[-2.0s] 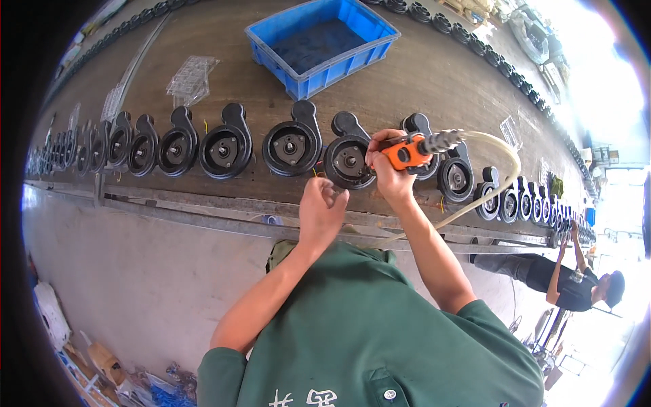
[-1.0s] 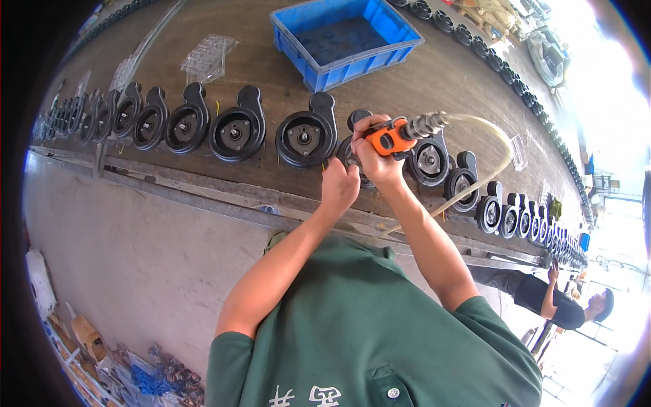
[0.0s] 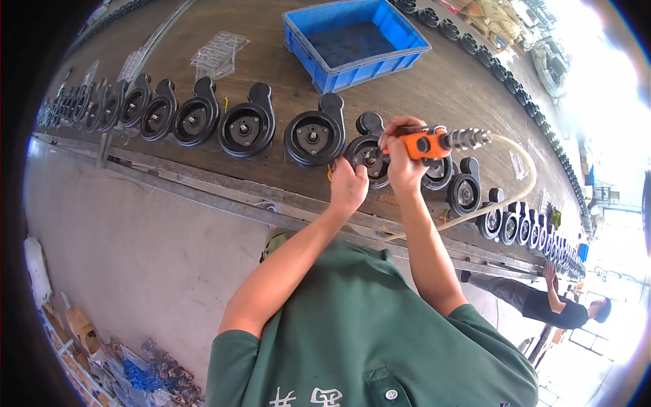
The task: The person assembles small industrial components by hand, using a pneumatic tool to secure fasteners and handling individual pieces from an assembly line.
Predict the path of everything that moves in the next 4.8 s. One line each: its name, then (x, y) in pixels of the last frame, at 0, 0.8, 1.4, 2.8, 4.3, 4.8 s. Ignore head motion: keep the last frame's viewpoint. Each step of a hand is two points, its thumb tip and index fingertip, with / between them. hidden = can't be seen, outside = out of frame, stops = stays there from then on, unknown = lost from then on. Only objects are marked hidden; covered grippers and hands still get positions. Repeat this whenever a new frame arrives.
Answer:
orange pneumatic screwdriver: (423, 144) (422, 129) (441, 160) (429, 176) (507, 201) (483, 165)
left hand: (358, 166)/(347, 160) (357, 168)/(347, 161) (354, 167)/(347, 161) (366, 178)/(356, 166) (417, 178)/(426, 151) (415, 178)/(420, 153)
right hand: (389, 136)/(393, 121) (392, 127)/(394, 120) (410, 152)/(413, 137) (398, 162)/(404, 153) (489, 184)/(500, 175) (463, 155)/(469, 147)

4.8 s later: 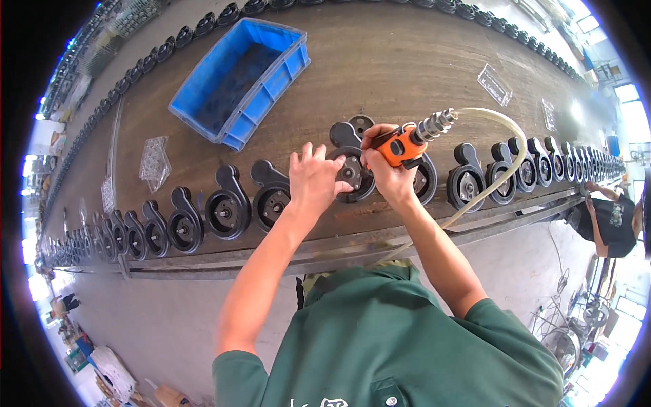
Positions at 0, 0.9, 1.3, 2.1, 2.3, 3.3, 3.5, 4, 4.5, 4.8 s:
orange pneumatic screwdriver: (401, 146) (395, 122) (378, 121) (394, 128) (401, 138) (383, 156) (392, 157) (379, 132) (357, 135) (348, 141)
left hand: (346, 190)/(341, 160) (347, 186)/(341, 162) (346, 184)/(338, 165) (346, 181)/(334, 166) (346, 181)/(335, 164) (346, 179)/(337, 162) (351, 181)/(340, 155) (347, 201)/(319, 160) (346, 200)/(319, 162) (347, 199)/(318, 172)
right hand: (368, 150)/(369, 135) (363, 127)/(364, 118) (350, 130)/(351, 122) (359, 136)/(358, 121) (367, 147)/(366, 135) (356, 165)/(355, 159) (360, 163)/(358, 152) (345, 140)/(345, 127) (328, 150)/(328, 142) (322, 154)/(320, 145)

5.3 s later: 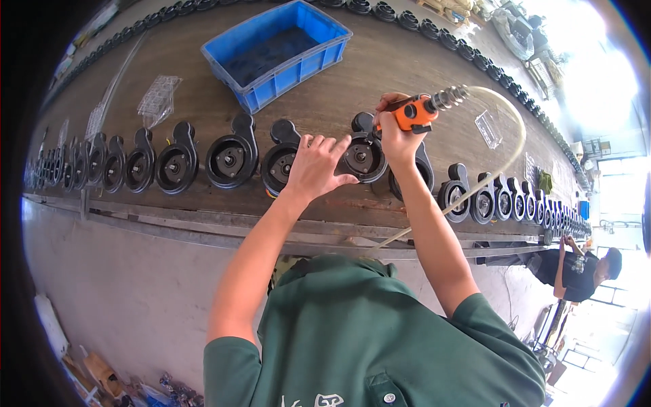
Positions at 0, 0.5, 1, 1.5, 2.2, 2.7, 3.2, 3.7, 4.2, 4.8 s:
orange pneumatic screwdriver: (413, 113) (420, 118) (408, 121) (422, 138) (426, 152) (406, 154) (489, 204) (484, 221) (484, 205) (470, 180)
left hand: (357, 182)/(343, 144) (354, 183)/(345, 157) (353, 184)/(345, 157) (354, 183)/(345, 157) (353, 184)/(346, 156) (354, 184)/(345, 158) (392, 184)/(405, 168) (390, 180)/(400, 164) (397, 193)/(407, 165) (394, 190)/(404, 166)
right hand: (382, 113)/(384, 102) (393, 117)/(396, 106) (381, 123)/(382, 111) (394, 137)/(396, 126) (396, 147)/(400, 136) (377, 152)/(378, 144) (465, 186)/(476, 175) (469, 202)/(478, 195) (467, 188)/(475, 180) (449, 168)/(457, 158)

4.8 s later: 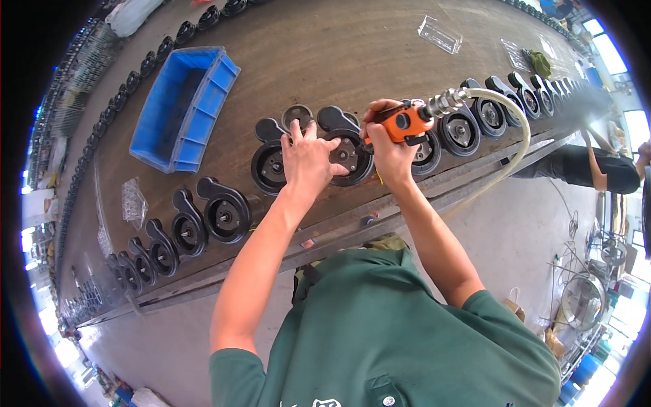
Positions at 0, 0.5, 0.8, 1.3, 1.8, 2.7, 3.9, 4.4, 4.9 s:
orange pneumatic screwdriver: (405, 122) (402, 111) (398, 103) (385, 101) (385, 101) (400, 107) (375, 152) (385, 140) (366, 115)
left hand: (340, 172)/(338, 141) (343, 171)/(339, 144) (344, 170)/(338, 143) (345, 170)/(339, 144) (344, 169)/(340, 142) (345, 166)/(339, 143) (346, 166)/(337, 144) (348, 182)/(318, 136) (348, 183)/(319, 136)
right hand: (368, 124)/(372, 107) (365, 112)/(368, 98) (363, 104)/(364, 93) (351, 109)/(351, 100) (351, 108)/(352, 100) (364, 111)/(362, 98) (348, 155)/(346, 147) (351, 149)/(348, 137) (331, 126)/(329, 116)

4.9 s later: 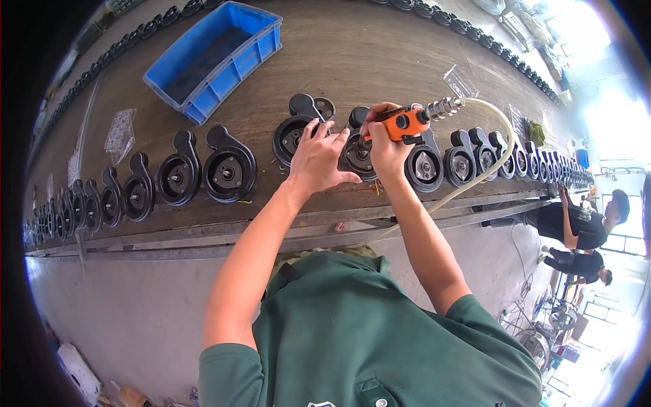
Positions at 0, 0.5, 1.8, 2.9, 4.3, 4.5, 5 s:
orange pneumatic screwdriver: (405, 122) (395, 123) (383, 119) (407, 114) (416, 159) (444, 173) (515, 177)
left hand: (357, 181)/(345, 130) (357, 181)/(345, 130) (356, 180)/(344, 130) (355, 178)/(343, 132) (358, 179)/(346, 144) (358, 181)/(345, 138) (413, 175)/(411, 156)
right hand: (371, 121)/(374, 111) (362, 125)/(363, 114) (357, 125)/(356, 115) (381, 114)/(381, 108) (383, 155)/(384, 144) (405, 158)/(412, 146) (496, 169)/(502, 157)

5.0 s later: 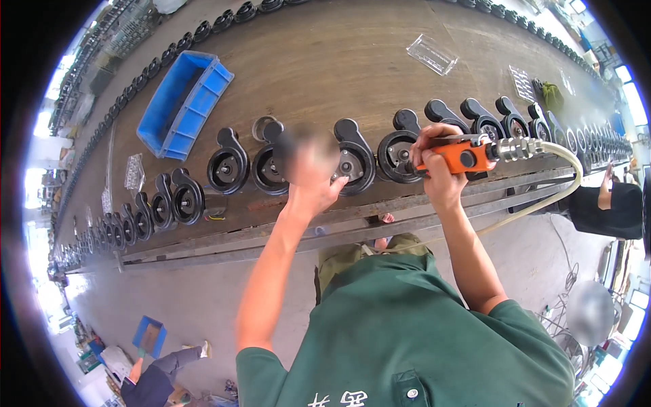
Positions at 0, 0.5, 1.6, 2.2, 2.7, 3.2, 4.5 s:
orange pneumatic screwdriver: (460, 157) (450, 159) (405, 137) (399, 120) (380, 122) (370, 109) (387, 152)
right hand: (424, 151)/(427, 131) (410, 154)/(417, 134) (369, 139)/(371, 126) (365, 123)/(368, 110) (353, 124)/(353, 119) (346, 121)/(345, 113) (355, 157)/(353, 148)

